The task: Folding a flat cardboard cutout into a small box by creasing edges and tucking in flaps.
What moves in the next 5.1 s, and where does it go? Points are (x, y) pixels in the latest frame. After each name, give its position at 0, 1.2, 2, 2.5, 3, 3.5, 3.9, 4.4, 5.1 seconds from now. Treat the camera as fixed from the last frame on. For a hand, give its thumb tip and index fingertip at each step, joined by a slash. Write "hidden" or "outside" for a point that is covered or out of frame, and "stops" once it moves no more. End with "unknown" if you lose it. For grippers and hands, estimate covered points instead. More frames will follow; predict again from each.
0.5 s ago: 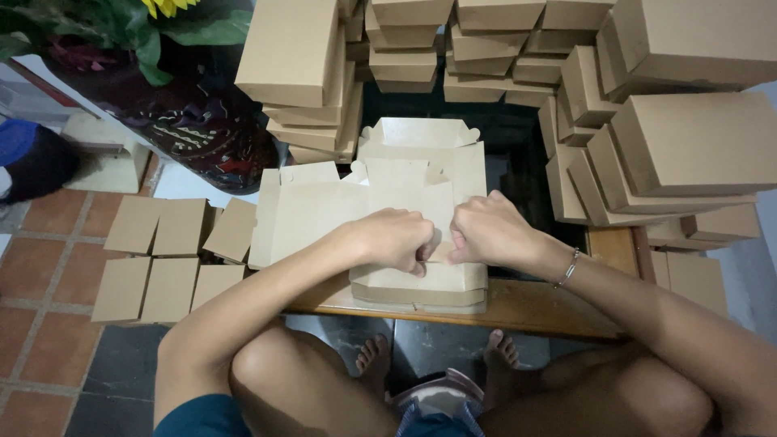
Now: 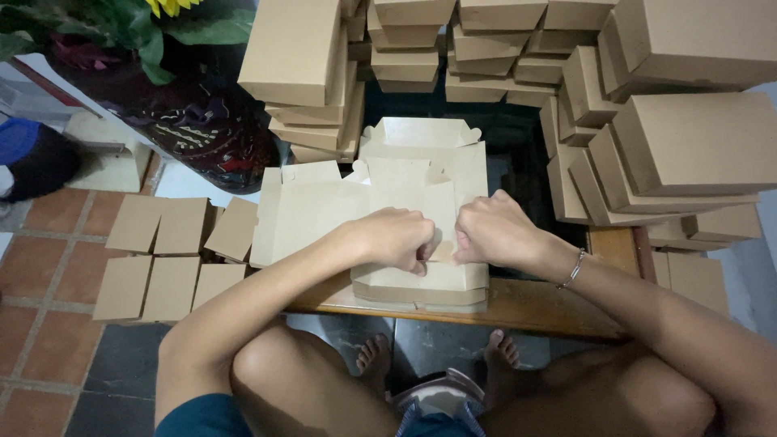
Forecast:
flat cardboard box cutout: (363, 218) (363, 218) (398, 179) (462, 215) (492, 263) (491, 267) (492, 270) (495, 270) (489, 275)
left hand: (419, 273)/(423, 261) (407, 268)/(413, 256) (482, 206)/(484, 187) (492, 311)/(515, 276) (374, 281)/(408, 237) (393, 254)/(391, 250) (395, 235)/(391, 237) (384, 236)/(382, 239) (385, 234)/(381, 231)
right hand: (458, 259)/(473, 251) (472, 261)/(479, 252) (441, 261)/(437, 171) (516, 161)/(511, 140) (477, 204)/(481, 191) (449, 229)/(452, 213) (427, 250)/(429, 246) (417, 265)/(410, 254) (415, 267)/(408, 256)

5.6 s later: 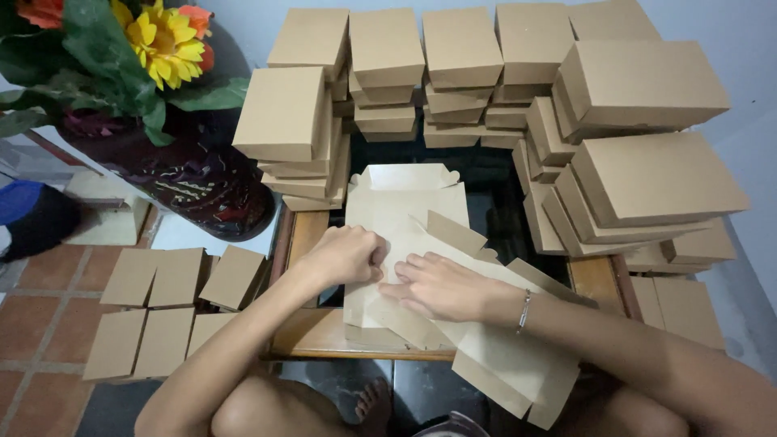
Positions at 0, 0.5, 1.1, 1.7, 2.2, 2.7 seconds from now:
left hand: (375, 276)/(373, 269) (376, 272)/(374, 267) (375, 263)/(375, 260) (376, 262)/(375, 258) (378, 259)/(375, 256) (377, 256)/(371, 252)
right hand: (403, 303)/(386, 291) (393, 293)/(395, 290) (386, 291)/(398, 290) (392, 294)/(393, 290) (402, 293)/(391, 291) (392, 293)/(400, 297)

